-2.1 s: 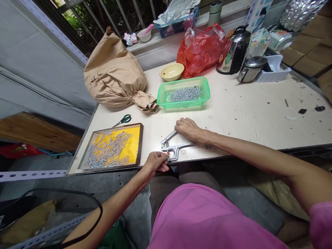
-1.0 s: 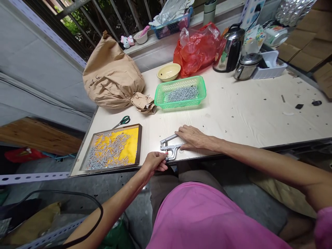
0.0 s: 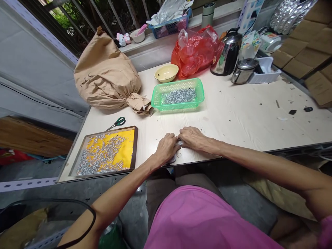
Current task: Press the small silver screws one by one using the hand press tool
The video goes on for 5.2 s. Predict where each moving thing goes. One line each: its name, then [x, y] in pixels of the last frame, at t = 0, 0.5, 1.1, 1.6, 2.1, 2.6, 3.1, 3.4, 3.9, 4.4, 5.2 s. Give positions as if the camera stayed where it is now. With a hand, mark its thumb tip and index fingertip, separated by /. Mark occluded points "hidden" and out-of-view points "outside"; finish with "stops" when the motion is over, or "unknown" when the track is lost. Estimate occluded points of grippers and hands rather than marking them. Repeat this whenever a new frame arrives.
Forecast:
silver hand press pliers: [179, 143] [170, 143] [169, 142] [167, 155] [167, 155] [168, 154] [170, 152] [170, 152] [170, 151] [168, 152] [178, 148]
left hand: [180, 146]/[178, 143] [181, 153]/[184, 146] [188, 166]/[188, 159] [123, 143]/[127, 140] [122, 144]/[125, 146] [122, 145]/[125, 148] [161, 158]/[160, 163] [164, 158]/[160, 164] [166, 160]/[160, 165] [165, 160]/[159, 166] [178, 154]/[178, 139]
right hand: [182, 143]/[183, 141] [182, 142]/[182, 139] [160, 162]/[163, 163] [161, 98]/[160, 92] [168, 136]/[165, 136] [176, 156]/[175, 154] [179, 155]/[180, 154] [180, 154]/[180, 154] [178, 159]/[172, 135] [177, 155]/[172, 140] [183, 153]/[182, 142]

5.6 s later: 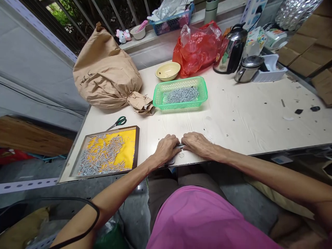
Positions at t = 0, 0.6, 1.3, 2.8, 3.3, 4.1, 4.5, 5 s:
silver hand press pliers: [181, 145] [170, 150] [169, 147] [170, 154] [171, 153] [170, 153] [170, 153] [178, 150]
small silver screw: hidden hidden hidden [153, 159] [162, 162] [163, 162] [163, 163] hidden
left hand: [181, 150]/[179, 146] [197, 168]/[194, 154] [199, 177]/[194, 161] [153, 158]/[152, 160] [164, 161]/[160, 164] [167, 162]/[162, 165] [166, 161]/[160, 168] [177, 155]/[178, 141]
right hand: [184, 148]/[185, 146] [183, 136]/[184, 135] [153, 160]/[156, 161] [179, 157]/[176, 156] [179, 156]/[177, 155] [179, 160]/[173, 136] [178, 155]/[173, 139] [182, 155]/[177, 136]

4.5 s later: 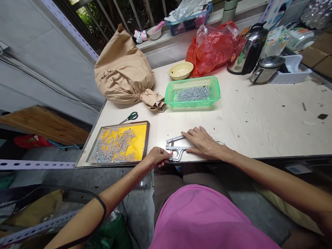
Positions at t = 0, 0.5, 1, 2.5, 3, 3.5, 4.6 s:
silver hand press pliers: [178, 147] [186, 146] [190, 142] [180, 138] [183, 151] [182, 137] [181, 149]
left hand: [174, 155]/[168, 161] [185, 150]/[187, 137] [189, 147]/[186, 143] [212, 167]/[206, 152] [215, 166]/[210, 149] [215, 166]/[210, 148] [142, 145]/[143, 146]
right hand: [186, 150]/[182, 134] [190, 151]/[186, 132] [192, 145]/[194, 143] [173, 154]/[174, 155] [175, 146]/[177, 147] unknown

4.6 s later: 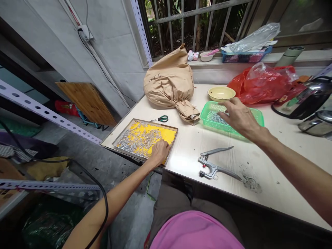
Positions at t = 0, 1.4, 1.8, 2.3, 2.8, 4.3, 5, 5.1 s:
silver hand press pliers: [214, 167] [216, 162] [212, 162] [211, 162] [211, 161] [203, 161] [202, 156] [199, 166]
left hand: [168, 147]/[168, 148] [208, 166]/[205, 168] [208, 170]/[201, 170] [210, 171]/[200, 171] [213, 168]/[209, 162] [231, 186]/[229, 172] unknown
right hand: [218, 113]/[216, 106] [232, 169]/[227, 170] [227, 169]/[224, 168] [223, 172]/[218, 146] [221, 168]/[223, 159] [221, 149]/[221, 150] [186, 167]/[184, 168] [193, 152]/[189, 151]

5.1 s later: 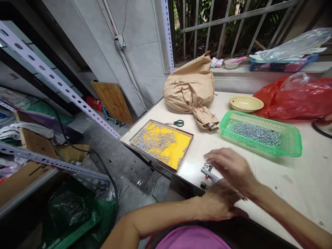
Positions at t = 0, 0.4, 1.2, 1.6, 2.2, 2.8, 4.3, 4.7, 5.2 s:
silver hand press pliers: [213, 177] [217, 179] [218, 174] [219, 174] [219, 175] [215, 173] [225, 173] [214, 171] [216, 169]
small silver screw: hidden hidden [196, 160] [208, 176] [207, 178] [206, 179] hidden hidden hidden
left hand: [247, 216]/[245, 194] [169, 145]/[170, 144] [195, 159]/[194, 160] [212, 175]/[207, 178] [209, 178]/[204, 180] [209, 177]/[202, 181] [230, 184]/[232, 177] [242, 206]/[241, 194] [172, 156]/[174, 155]
right hand: [212, 161]/[208, 159] [249, 140]/[249, 129] [233, 182]/[226, 178] [239, 187]/[229, 179] [230, 186]/[231, 169] [231, 185]/[231, 162] [238, 176]/[235, 170] [231, 163]/[229, 166] [203, 178]/[201, 180]

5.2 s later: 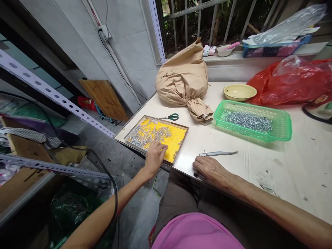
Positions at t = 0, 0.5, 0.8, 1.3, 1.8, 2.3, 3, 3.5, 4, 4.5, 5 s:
silver hand press pliers: [211, 159] [210, 168] [210, 165] [210, 165] [210, 165] [211, 165] [209, 164] [220, 166] [220, 159] [209, 160] [210, 155]
small silver screw: hidden hidden [181, 150] [202, 166] [202, 168] [202, 168] [201, 168] hidden hidden hidden hidden
left hand: [167, 150]/[169, 150] [163, 151]/[163, 155] [181, 151]/[181, 153] [204, 165]/[200, 166] [207, 169]/[195, 171] [206, 172]/[194, 168] [205, 162]/[198, 165] [222, 172]/[226, 159] [227, 163]/[220, 160] [235, 185]/[238, 175] [233, 193]/[233, 180]
right hand: [198, 169]/[196, 172] [247, 122]/[249, 113] [221, 169]/[218, 167] [224, 173]/[221, 173] [227, 174]/[222, 173] [223, 177]/[224, 158] [222, 172]/[219, 156] [228, 176]/[229, 164] [226, 161]/[229, 163] [230, 149]/[229, 150] [196, 170]/[198, 172]

